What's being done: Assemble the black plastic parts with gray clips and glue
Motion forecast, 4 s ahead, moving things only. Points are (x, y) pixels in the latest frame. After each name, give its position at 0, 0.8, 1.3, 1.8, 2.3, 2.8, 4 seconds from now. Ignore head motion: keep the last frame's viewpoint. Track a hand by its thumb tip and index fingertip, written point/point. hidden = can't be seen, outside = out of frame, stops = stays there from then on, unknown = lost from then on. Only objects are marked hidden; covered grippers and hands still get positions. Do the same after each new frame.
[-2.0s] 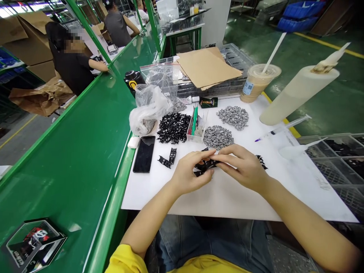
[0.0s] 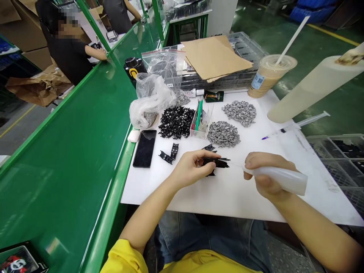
small white glue bottle: (282, 179) (280, 178) (290, 196) (271, 193) (273, 194) (351, 133) (299, 150)
black plastic chassis part: (212, 161) (212, 161) (212, 159) (212, 159) (212, 159) (205, 152) (205, 150)
left hand: (216, 165)/(221, 160) (216, 165)/(221, 160) (212, 161)/(216, 157) (212, 161)/(215, 157) (213, 161)/(215, 157) (205, 154)/(208, 149) (205, 154)/(208, 146)
right hand: (254, 175)/(241, 168) (254, 174)/(244, 167) (258, 199)/(245, 183) (245, 192)/(237, 184) (249, 194)/(239, 184) (308, 147)/(328, 125) (204, 116)/(201, 117)

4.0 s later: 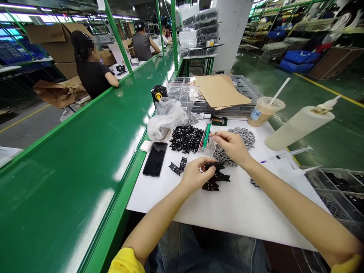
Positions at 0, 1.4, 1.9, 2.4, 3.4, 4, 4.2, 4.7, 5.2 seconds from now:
black plastic chassis part: (212, 165) (216, 167) (216, 166) (215, 165) (210, 164) (207, 157) stops
black plastic chassis part: (183, 164) (183, 164) (183, 164) (183, 164) (183, 164) (185, 161) (189, 158) (224, 176) (227, 179)
thin metal pick tool: (212, 136) (243, 177) hidden hidden hidden hidden hidden hidden hidden
small black and gray clip: hidden hidden hidden hidden hidden (253, 175) (253, 165) (240, 163) (227, 170)
left hand: (214, 168)/(216, 162) (215, 168)/(218, 166) (215, 168)/(218, 166) (213, 166)/(216, 163) (207, 167)/(213, 159) (187, 162)/(182, 156) (192, 159)/(191, 154) (215, 174)/(228, 174) (225, 181)/(234, 185)
right hand: (215, 136)/(211, 137) (249, 181)/(241, 179) unknown

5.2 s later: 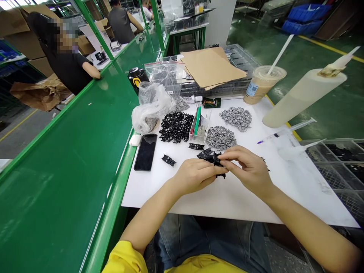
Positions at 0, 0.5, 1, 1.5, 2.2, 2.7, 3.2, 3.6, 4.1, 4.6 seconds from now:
small white glue bottle: (292, 152) (292, 152) (292, 152) (292, 152) (292, 152) (322, 165) (277, 174) (271, 172) (271, 174) (278, 179)
black plastic chassis part: (218, 168) (218, 164) (213, 167) (215, 164) (207, 155) (210, 160) (210, 163) stops
left hand: (215, 171)/(226, 172) (217, 175)/(225, 175) (213, 168)/(223, 162) (213, 169)/(219, 161) (210, 160)/(211, 152) (209, 164)/(212, 158) (212, 166)/(215, 160) stops
right hand: (222, 160)/(219, 160) (228, 167)/(221, 161) (225, 166)/(222, 163) (224, 163)/(226, 162) (295, 153)/(296, 142) (280, 159)/(273, 149) (252, 171)/(240, 167) (250, 170)/(237, 167) (249, 170)/(238, 167) (261, 181)/(243, 173)

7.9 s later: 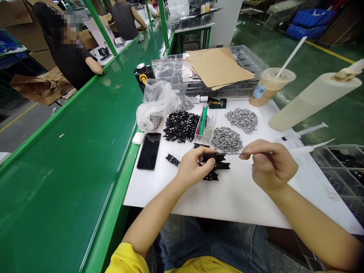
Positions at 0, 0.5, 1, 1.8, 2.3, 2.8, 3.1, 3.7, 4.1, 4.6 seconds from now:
black plastic chassis part: (173, 160) (173, 160) (173, 160) (173, 160) (173, 160) (200, 145) (209, 150) (220, 160) (224, 166) (224, 168)
small black and gray clip: hidden hidden hidden hidden (254, 165) (254, 145) (246, 138) (221, 158) (221, 160) (222, 162)
left hand: (212, 159)/(216, 153) (212, 158)/(215, 154) (211, 158)/(215, 154) (209, 156)/(212, 150) (174, 166)/(175, 157) (197, 150)/(195, 143) (209, 148)/(207, 146) (220, 160)/(222, 154) (229, 179)/(227, 149) (229, 179)/(228, 151)

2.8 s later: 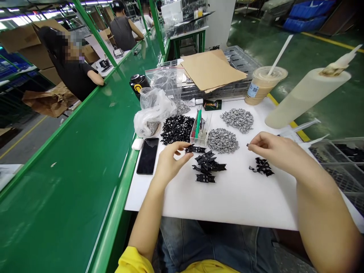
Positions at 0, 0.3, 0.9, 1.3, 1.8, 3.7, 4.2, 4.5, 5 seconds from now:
small white glue bottle: (304, 146) (304, 146) (304, 146) (304, 146) (304, 146) (304, 146) (313, 157) (286, 164) (270, 178)
black plastic chassis part: (193, 149) (200, 154) (211, 164) (215, 170) (215, 171) (200, 156) (206, 163) (208, 163) (209, 166)
small black and gray clip: (249, 146) (237, 139) (213, 161) (213, 163) (214, 164) hidden hidden hidden hidden
left hand: (191, 153)/(189, 146) (199, 152)/(200, 149) (211, 163)/(215, 156) (221, 181)/(218, 151) (220, 181)/(220, 154) (203, 158)/(208, 149) (210, 163)/(215, 158) (208, 165)/(215, 158) (212, 168)/(217, 164)
right hand: (251, 146)/(251, 145) (241, 139)/(238, 136) (217, 162)/(215, 161) (217, 161)/(214, 162) (218, 163)/(216, 164) unknown

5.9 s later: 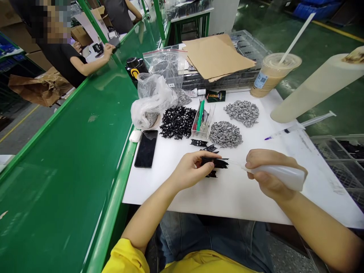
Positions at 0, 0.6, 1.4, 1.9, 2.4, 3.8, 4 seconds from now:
small white glue bottle: (280, 175) (275, 197) (275, 195) (338, 145) (306, 153) stops
black plastic chassis part: (213, 162) (211, 158) (212, 158) (198, 144) (198, 144) (207, 152) (205, 151)
left hand: (214, 164)/(221, 159) (211, 160)/(215, 157) (211, 159)/(215, 157) (198, 148)/(203, 141) (196, 146)/(201, 139) (206, 154)/(208, 149) (205, 152)/(206, 150)
right hand: (251, 171)/(245, 168) (247, 189)/(239, 187) (250, 194)/(240, 186) (318, 147)/(336, 130) (323, 153)/(328, 143) (264, 155)/(250, 154) unknown

